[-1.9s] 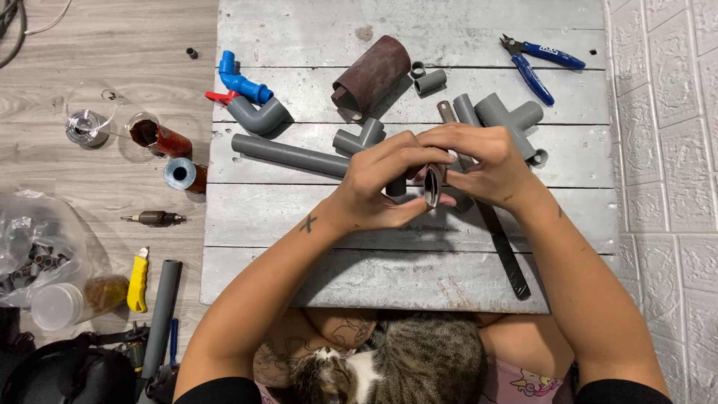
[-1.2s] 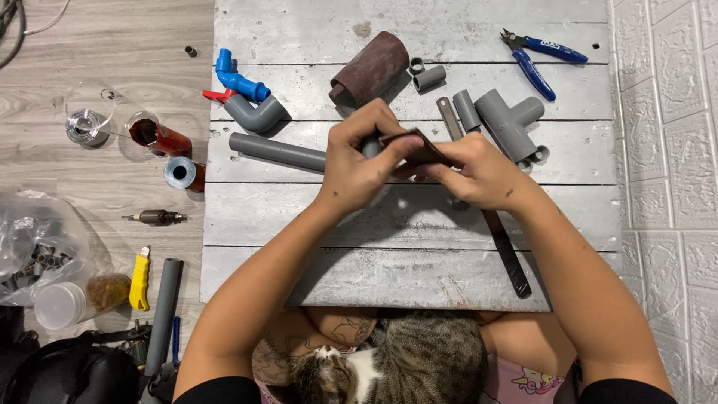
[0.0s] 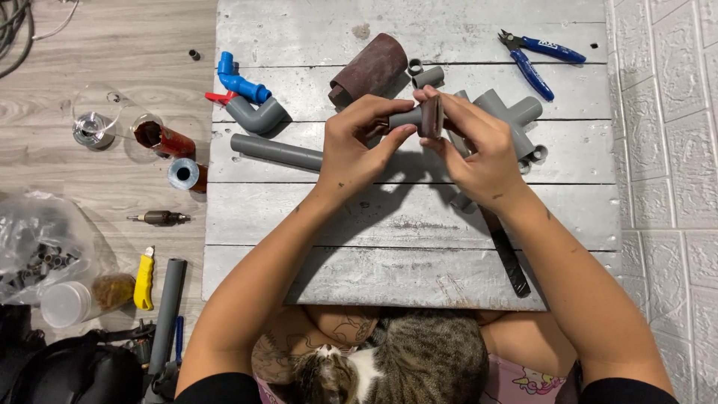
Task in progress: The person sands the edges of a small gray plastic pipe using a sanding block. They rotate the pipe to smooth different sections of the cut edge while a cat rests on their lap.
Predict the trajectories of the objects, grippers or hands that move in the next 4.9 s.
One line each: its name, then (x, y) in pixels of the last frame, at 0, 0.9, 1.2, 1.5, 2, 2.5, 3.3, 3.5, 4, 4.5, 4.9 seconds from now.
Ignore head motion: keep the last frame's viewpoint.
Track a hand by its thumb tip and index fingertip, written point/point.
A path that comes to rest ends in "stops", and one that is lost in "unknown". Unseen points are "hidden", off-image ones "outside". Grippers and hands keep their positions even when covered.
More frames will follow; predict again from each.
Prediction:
short gray plastic pipe: (406, 119) (414, 138) (410, 137) (402, 129) (403, 128) (404, 132) (405, 130) (406, 125) (410, 134) (401, 124) (404, 122)
folded brown sandpaper: (432, 118) (434, 127) (435, 113) (447, 115) (445, 122) (431, 135) (429, 140) (432, 138) (432, 132) (433, 94) (438, 104)
left hand: (412, 126)/(411, 102) (419, 145)/(419, 121) (417, 146)/(416, 122) (409, 148)/(386, 79) (412, 139)/(398, 94) (414, 142)/(410, 116) (414, 137)/(417, 114) (411, 133)/(414, 110) (417, 141)/(419, 119) (409, 138)/(396, 125) (414, 137)/(406, 103)
right hand: (418, 132)/(426, 86) (430, 121)/(427, 99) (432, 114)/(435, 90) (429, 126)/(449, 83) (426, 139)/(447, 87) (417, 145)/(426, 103) (422, 138)/(422, 111) (419, 135)/(424, 112) (428, 128)/(426, 108) (432, 121)/(440, 70) (445, 116)/(449, 85)

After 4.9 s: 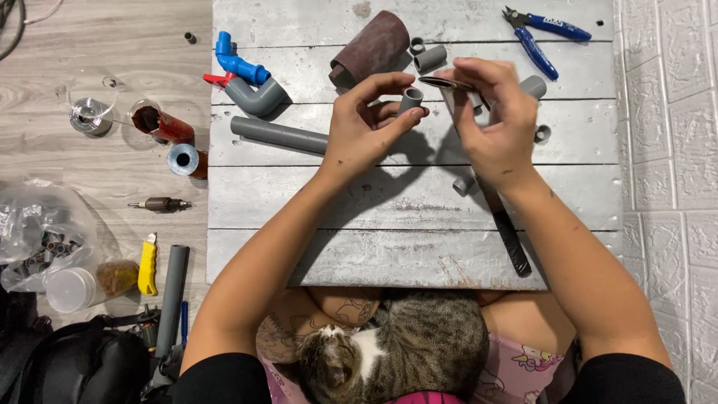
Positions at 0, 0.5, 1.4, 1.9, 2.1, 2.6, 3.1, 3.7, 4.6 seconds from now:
short gray plastic pipe: (411, 102) (412, 96) (419, 101) (416, 100) (418, 104) (424, 111) (417, 102) (412, 105) (417, 109)
folded brown sandpaper: (447, 82) (454, 94) (438, 97) (430, 104) (430, 104) (432, 100) (426, 99) (421, 99) (426, 92)
left hand: (421, 117)/(413, 82) (423, 110)/(415, 100) (425, 111)/(426, 87) (421, 109)/(425, 87) (421, 114)/(426, 92) (427, 121)/(434, 99) (417, 114)/(425, 89) (413, 116)/(418, 91) (420, 117)/(424, 96)
right hand: (454, 95)/(458, 61) (453, 104)/(460, 79) (441, 122)/(443, 66) (438, 133)/(433, 76) (437, 134)/(435, 76) (438, 127)/(439, 73) (438, 140)/(434, 78) (431, 139)/(431, 79) (434, 132)/(440, 75)

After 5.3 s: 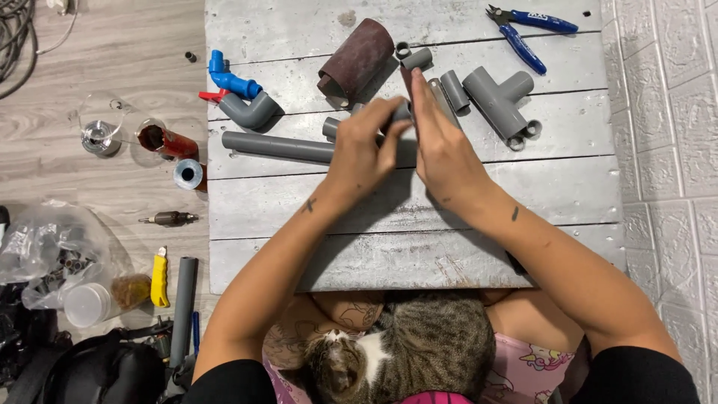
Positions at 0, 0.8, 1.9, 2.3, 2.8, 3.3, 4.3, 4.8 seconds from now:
short gray plastic pipe: (399, 112) (444, 218) (407, 105) (407, 106) (402, 102) stops
folded brown sandpaper: (409, 90) (417, 76) (430, 78) (425, 83) (421, 90) (416, 96) (414, 95) (410, 91)
left hand: (407, 120)/(410, 100) (438, 232)/(461, 219) (417, 118)/(400, 105) (418, 116)/(400, 104) (410, 107)/(405, 82) stops
right hand: (421, 133)/(419, 76) (424, 105)/(394, 82) (426, 87)/(413, 57) (430, 93)/(414, 65) (423, 108)/(414, 57) (420, 124)/(410, 69) (419, 126)/(406, 68) (421, 121)/(404, 66)

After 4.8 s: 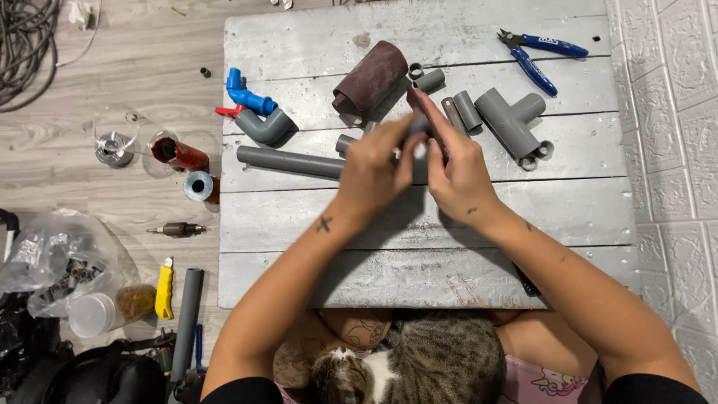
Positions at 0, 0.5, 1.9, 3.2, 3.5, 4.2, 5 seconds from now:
short gray plastic pipe: (416, 126) (387, 105) (410, 125) (399, 119) (396, 118) (405, 123) (398, 116)
folded brown sandpaper: (424, 118) (436, 112) (430, 122) (424, 131) (422, 132) (423, 126) (434, 126)
left hand: (423, 134)/(418, 113) (394, 110)/(387, 85) (418, 129)/(415, 99) (411, 124)/(402, 105) (413, 122)/(405, 107) (418, 127)/(408, 112) (411, 119)/(402, 97)
right hand: (434, 148)/(419, 94) (440, 132)/(433, 78) (433, 144)/(430, 87) (426, 159)/(418, 99) (426, 158)/(416, 96) (427, 155)/(420, 96) (426, 140)/(418, 102)

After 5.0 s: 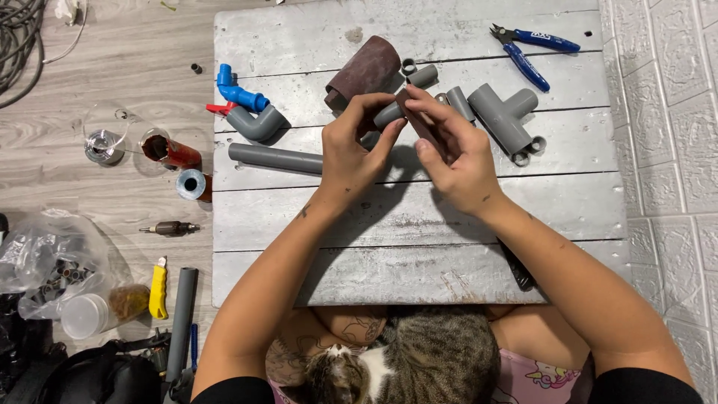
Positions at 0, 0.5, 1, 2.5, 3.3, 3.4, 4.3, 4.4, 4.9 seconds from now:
short gray plastic pipe: (388, 114) (394, 114) (409, 125) (394, 116) (386, 125) (385, 121) (385, 136) (388, 134) (398, 135)
folded brown sandpaper: (424, 125) (412, 116) (422, 120) (432, 97) (393, 102) (395, 103) (389, 122) (390, 117) (406, 104)
left hand: (402, 118)/(392, 96) (402, 116)/(400, 92) (417, 129)/(413, 105) (401, 128)/(398, 94) (397, 128)/(400, 104) (393, 128)/(396, 105) (404, 143)/(408, 146) (401, 144)/(404, 136) (395, 142)/(407, 119)
right hand: (416, 139)/(407, 100) (423, 134)/(409, 93) (423, 154)/(415, 87) (436, 132)/(437, 63) (419, 136)/(393, 107) (428, 130)/(397, 101) (411, 143)/(387, 128) (415, 142)/(388, 124) (432, 128)/(402, 108)

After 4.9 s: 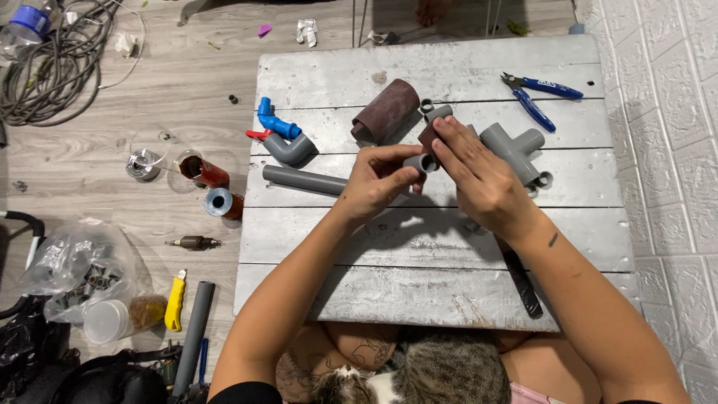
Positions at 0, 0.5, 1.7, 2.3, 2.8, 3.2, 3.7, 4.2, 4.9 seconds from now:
short gray plastic pipe: (420, 165) hidden (409, 159) (411, 151) (392, 139) (409, 150) (409, 144) (414, 150) (417, 158)
folded brown sandpaper: (431, 137) (417, 149) (416, 143) (437, 168) (440, 162) (432, 152) (435, 161) (433, 155) (432, 136)
left hand: (416, 170)/(427, 151) (421, 162)/(431, 154) (425, 165)/(427, 147) (417, 160)/(419, 138) (404, 142)/(401, 124) (417, 152)/(414, 133) (416, 146)/(413, 128) (423, 153)/(421, 134) (424, 165)/(427, 147)
right hand: (453, 158)/(427, 140) (442, 171)/(415, 151) (430, 184)/(410, 148) (436, 163)/(424, 139) (435, 160)/(430, 152) (436, 168)/(434, 139) (425, 186)/(430, 127) (430, 177)/(424, 128) (441, 163)/(436, 121)

